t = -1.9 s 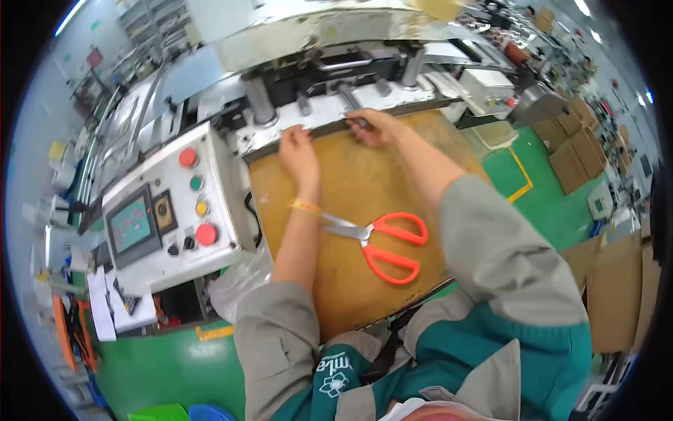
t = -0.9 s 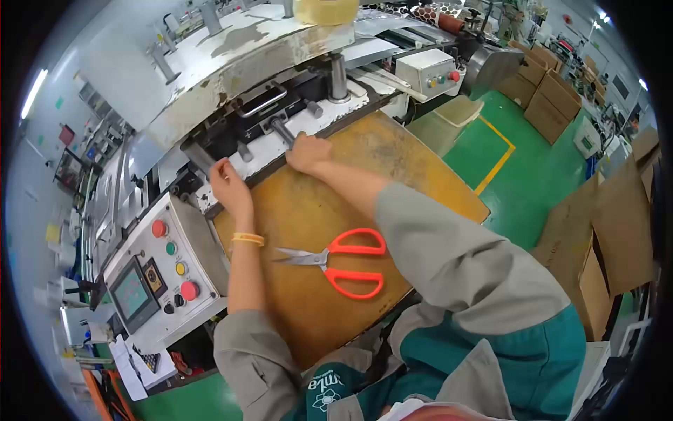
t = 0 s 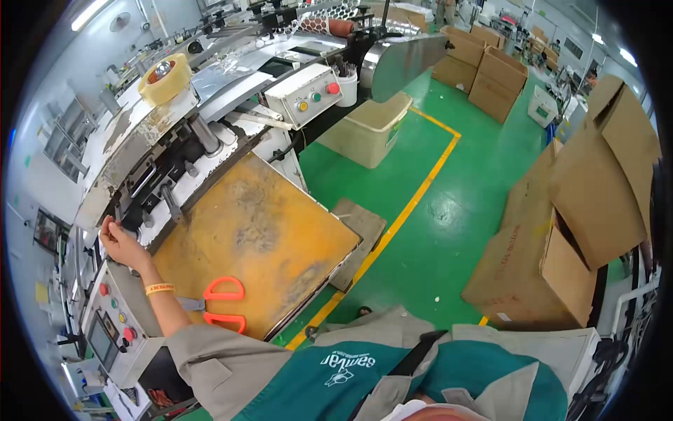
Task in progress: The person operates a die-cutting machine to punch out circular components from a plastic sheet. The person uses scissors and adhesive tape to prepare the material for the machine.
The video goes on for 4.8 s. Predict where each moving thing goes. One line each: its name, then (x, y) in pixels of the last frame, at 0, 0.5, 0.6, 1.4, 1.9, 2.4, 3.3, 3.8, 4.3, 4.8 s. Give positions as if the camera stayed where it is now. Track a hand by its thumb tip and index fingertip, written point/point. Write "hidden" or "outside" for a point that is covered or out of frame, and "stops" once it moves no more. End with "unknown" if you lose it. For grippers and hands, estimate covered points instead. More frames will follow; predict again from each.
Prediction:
left hand: (110, 224)/(109, 218) (94, 252)/(89, 250) (91, 244)/(86, 243) (101, 225)/(98, 214) (95, 224)/(91, 219) (99, 221)/(99, 213) (97, 217)/(99, 218) (104, 213)/(108, 216) (91, 229)/(88, 229) (63, 268)/(58, 268)
right hand: (451, 348)/(448, 349) (386, 220)/(384, 207) (349, 205)/(347, 191) (329, 234)/(326, 229) (331, 234)/(332, 233) (329, 229)/(333, 227) (307, 102)/(304, 105) (306, 105)/(305, 105) (302, 105)/(305, 106) (328, 104)/(330, 110)

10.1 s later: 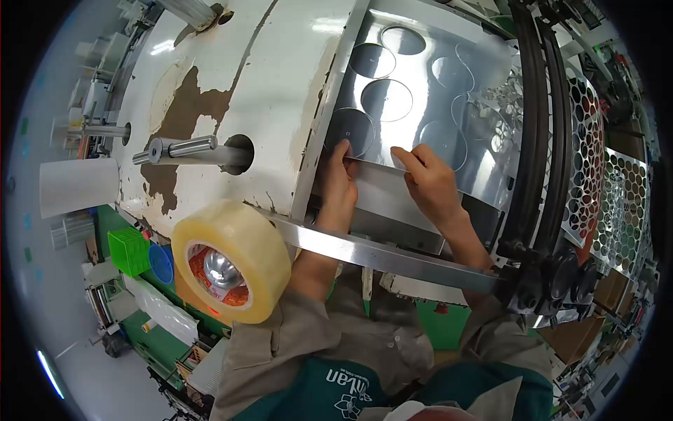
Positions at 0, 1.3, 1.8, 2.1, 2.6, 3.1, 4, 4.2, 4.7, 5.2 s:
left hand: (346, 139)/(337, 138) (310, 149)/(313, 139) (309, 150)/(312, 139) (308, 150)/(312, 139) (309, 152)/(311, 139) (306, 152)/(309, 137) (318, 141)/(323, 130) (327, 141)/(329, 132) (331, 147)/(326, 137) (328, 147)/(328, 138)
right hand: (410, 167)/(399, 151) (375, 139)/(391, 109) (369, 94)/(385, 76) (366, 91)/(377, 76) (366, 92)/(380, 70) (367, 95)/(381, 74) (389, 69)/(399, 54) (393, 73)/(399, 60) (399, 69)/(399, 50) (399, 80)/(400, 59)

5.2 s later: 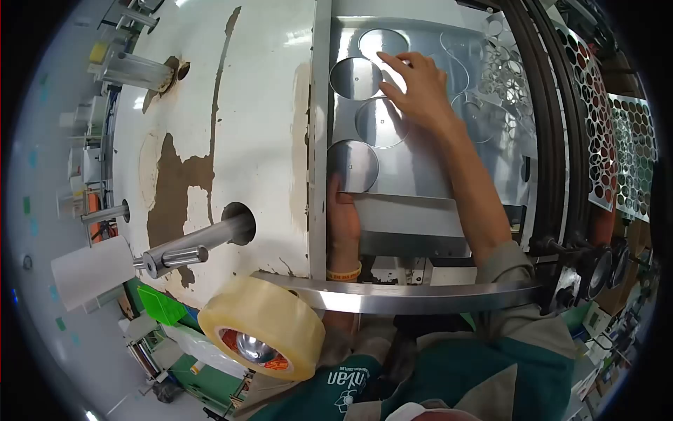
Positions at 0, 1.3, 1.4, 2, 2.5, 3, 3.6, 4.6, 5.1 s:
left hand: (332, 178)/(330, 168) (346, 185)/(328, 170) (355, 187)/(332, 170) (337, 194)/(316, 178) (347, 203)/(318, 184) (348, 202)/(317, 186) (355, 208)/(334, 193) (382, 124)/(362, 103) (391, 113)/(365, 93)
right hand: (388, 87)/(383, 62) (407, 187)/(386, 173) (403, 189)/(386, 175) (398, 193)/(377, 180) (397, 192)/(379, 180) (399, 192)/(379, 182) (399, 190)/(382, 184) (417, 190)/(406, 179) (423, 187)/(417, 179)

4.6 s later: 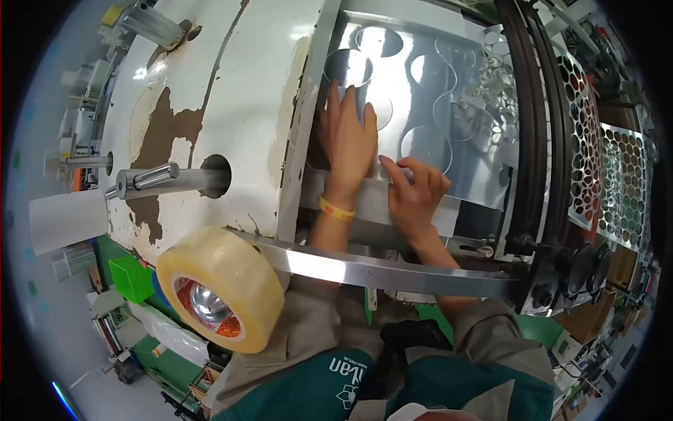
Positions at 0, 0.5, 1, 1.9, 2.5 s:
left hand: (369, 109)/(354, 88) (380, 101)/(358, 79) (321, 166)/(331, 155) (324, 140)/(315, 139) (322, 142)/(317, 141)
right hand: (395, 178)/(386, 164) (401, 175)/(396, 165) stops

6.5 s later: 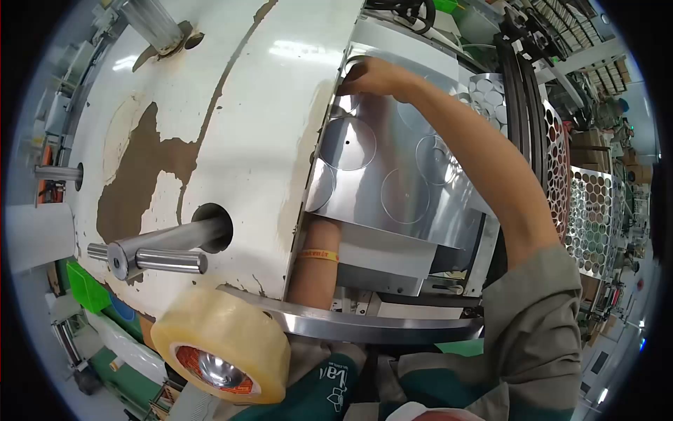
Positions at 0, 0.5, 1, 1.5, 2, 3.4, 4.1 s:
silver die-cut foil sheet: hidden hidden (387, 159) (405, 153) (399, 147) (389, 143) (388, 143)
round white-backed foil disc: (345, 95) (345, 97) (377, 63) (405, 60) (395, 62) (347, 117) (361, 101)
right hand: (334, 94)/(344, 83) (346, 111)/(356, 97) (392, 55)/(397, 62) (419, 55)/(413, 49) (402, 51)/(399, 52) (342, 109)/(345, 93) (357, 95)/(352, 84)

